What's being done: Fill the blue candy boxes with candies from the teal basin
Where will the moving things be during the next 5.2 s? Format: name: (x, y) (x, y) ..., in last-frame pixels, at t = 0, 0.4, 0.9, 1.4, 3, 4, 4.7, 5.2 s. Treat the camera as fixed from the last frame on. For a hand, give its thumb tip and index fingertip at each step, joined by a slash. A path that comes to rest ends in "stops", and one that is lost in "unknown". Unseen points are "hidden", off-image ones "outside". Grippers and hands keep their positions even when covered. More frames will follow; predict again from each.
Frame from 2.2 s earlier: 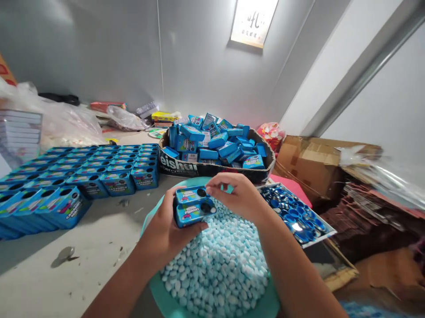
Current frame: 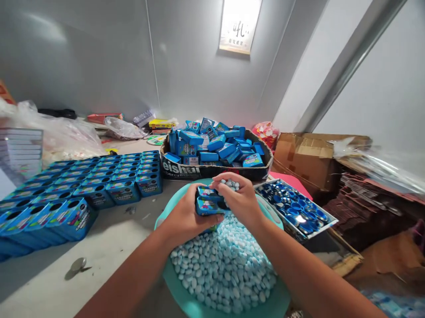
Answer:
pair of blue candy boxes: (211, 201) (219, 203) (194, 199) (207, 195) outside outside outside outside
left hand: (223, 213)/(210, 188) (224, 216)/(212, 213) (210, 209)/(197, 185) (222, 210)/(207, 185) outside outside unknown

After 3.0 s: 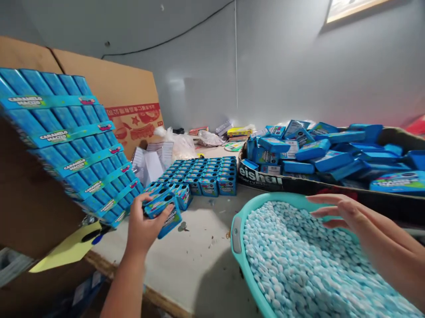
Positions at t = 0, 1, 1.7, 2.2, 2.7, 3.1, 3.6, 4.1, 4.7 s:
pair of blue candy boxes: (163, 210) (142, 206) stops
blue candy box: (250, 164) (250, 164) (250, 164) (247, 164) (220, 183) (235, 180) (220, 189) (232, 189) (233, 189)
blue candy box: (274, 144) (274, 144) (274, 144) (274, 144) (274, 144) (274, 144) (269, 142) (287, 180) (291, 196)
left hand: (169, 204)/(152, 199) (148, 203)/(134, 201) unknown

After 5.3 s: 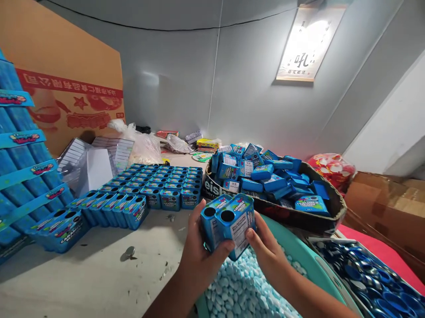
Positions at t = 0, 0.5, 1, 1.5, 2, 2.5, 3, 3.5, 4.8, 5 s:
blue candy box: (216, 219) (220, 221) (226, 222) (232, 224) (260, 209) (246, 209) (244, 220) (246, 225) (248, 229) (246, 226)
blue candy box: (238, 224) (236, 233) (234, 243) (232, 255) (261, 227) (248, 225) (246, 237) (250, 245) stops
handful of light blue candies: hidden hidden hidden hidden hidden hidden (292, 269) (272, 214) (263, 235) (258, 235)
left hand: (231, 239)/(202, 200) (207, 250)/(221, 230) unknown

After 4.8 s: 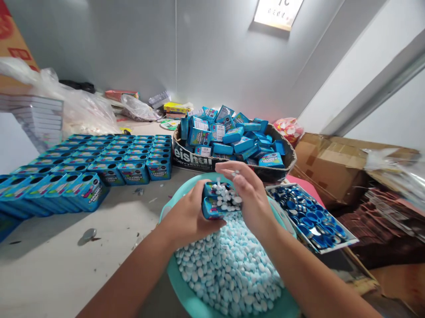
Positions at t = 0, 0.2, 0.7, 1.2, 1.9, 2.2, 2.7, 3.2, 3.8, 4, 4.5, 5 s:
blue candy box: (216, 190) (213, 188) (214, 187) (207, 180) (219, 191) (217, 190) (212, 188) (219, 193) (217, 191) (213, 191) stops
blue candy box: (218, 207) (216, 206) (217, 202) (211, 197) (223, 210) (221, 209) (216, 205) (222, 211) (220, 209) (215, 209) stops
handful of light blue candies: (227, 193) (224, 194) (220, 194) (214, 187) hidden hidden hidden hidden hidden hidden hidden hidden
handful of light blue candies: hidden hidden hidden (226, 218) (242, 178) (238, 183) (217, 196) (222, 204) (222, 202) (219, 205) (220, 202) hidden
left hand: (223, 221)/(216, 186) (223, 219)/(214, 184) (224, 215)/(212, 184) (219, 205)/(204, 176) (223, 224)/(216, 186) (223, 222)/(215, 187) (220, 216)/(210, 187) (224, 223)/(215, 189) (219, 220)/(216, 188) (219, 219)/(216, 189) (219, 213)/(211, 183) (222, 213)/(213, 185)
right hand: (235, 171)/(222, 168) (239, 184)/(235, 180) (218, 268)/(209, 212) (221, 230)/(221, 225) (222, 175)/(227, 173) (220, 176)/(224, 178) (215, 181)/(227, 187) (229, 177)/(219, 177) (259, 174)/(230, 192) (222, 193)/(211, 192) (224, 187)/(217, 189) (215, 205)/(212, 194)

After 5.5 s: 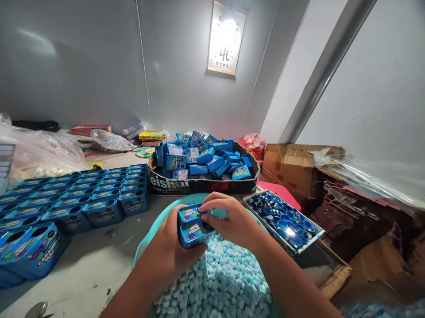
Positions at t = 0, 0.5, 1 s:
right hand: (203, 215)/(196, 215) (206, 205)/(203, 202) (200, 217)/(199, 204)

